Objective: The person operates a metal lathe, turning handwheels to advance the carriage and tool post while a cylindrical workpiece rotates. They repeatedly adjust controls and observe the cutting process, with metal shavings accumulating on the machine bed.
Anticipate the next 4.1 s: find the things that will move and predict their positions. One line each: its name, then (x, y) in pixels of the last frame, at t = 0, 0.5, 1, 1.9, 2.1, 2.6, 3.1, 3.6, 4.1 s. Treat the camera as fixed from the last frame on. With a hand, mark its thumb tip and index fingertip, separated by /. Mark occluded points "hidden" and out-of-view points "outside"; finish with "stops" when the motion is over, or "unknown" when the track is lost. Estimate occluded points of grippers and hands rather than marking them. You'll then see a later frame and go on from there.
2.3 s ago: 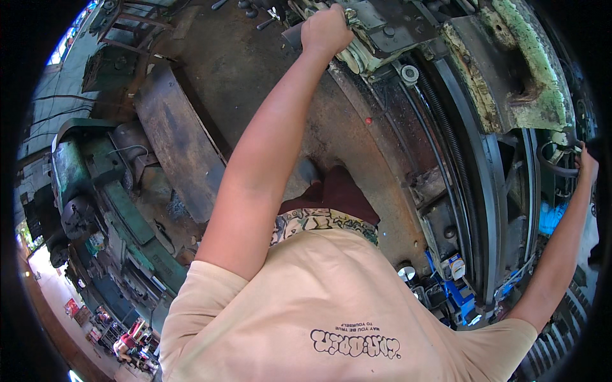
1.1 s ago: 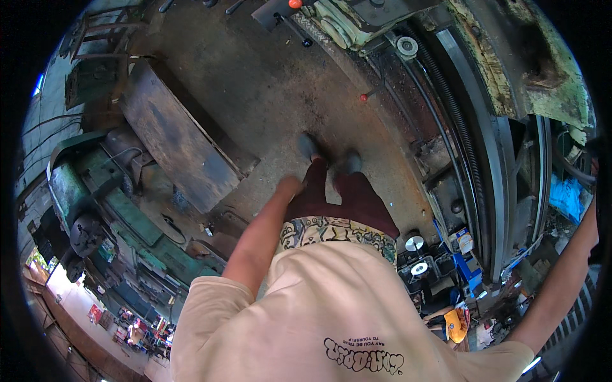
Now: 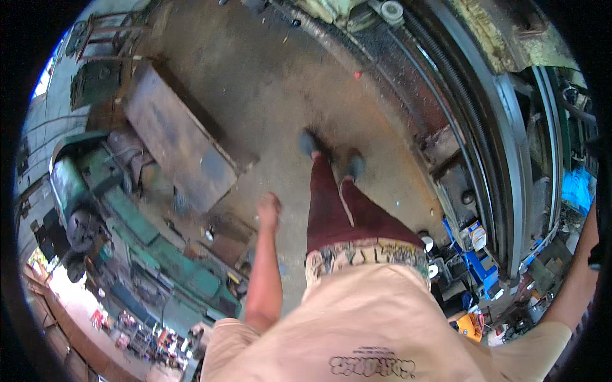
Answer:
left hand: (274, 192)/(277, 197) (320, 196)/(314, 198) (294, 220)/(289, 226) (274, 248)/(267, 260) (270, 245)/(265, 256) (273, 228)/(276, 227) (226, 190)/(228, 190) (265, 191)/(264, 193) (259, 150)/(256, 154)

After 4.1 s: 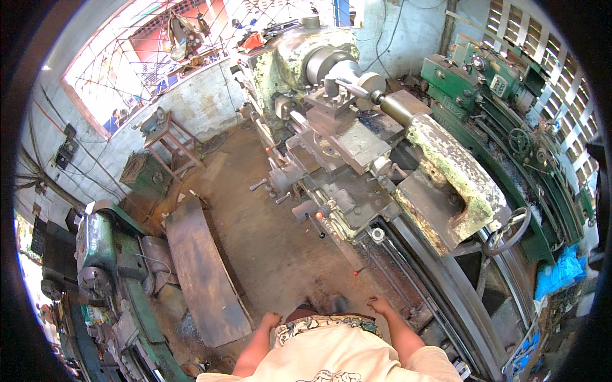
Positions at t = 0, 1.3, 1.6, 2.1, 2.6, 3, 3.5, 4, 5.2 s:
left hand: (282, 317)/(279, 319) (289, 323)/(286, 324) (316, 254)/(311, 251) (326, 198)/(322, 201) stops
right hand: (367, 304)/(370, 299) (521, 205)/(526, 209) (521, 208)/(521, 209) (522, 207)/(522, 208) (517, 207)/(521, 208) (516, 206)/(521, 206) (516, 206)/(521, 203) stops

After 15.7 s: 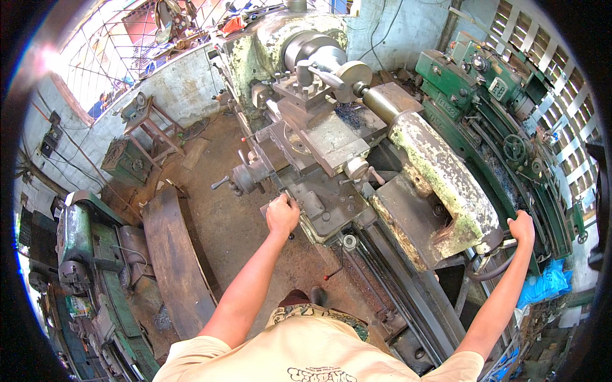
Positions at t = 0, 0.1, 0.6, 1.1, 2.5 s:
left hand: (291, 200)/(288, 203) (292, 200)/(288, 204) (292, 201)/(289, 204) (277, 252)/(274, 241) (202, 273)/(201, 275)
right hand: (510, 220)/(519, 214) (510, 220)/(519, 215) (511, 218)/(518, 215) (528, 217)/(534, 211) (284, 212)/(291, 208)

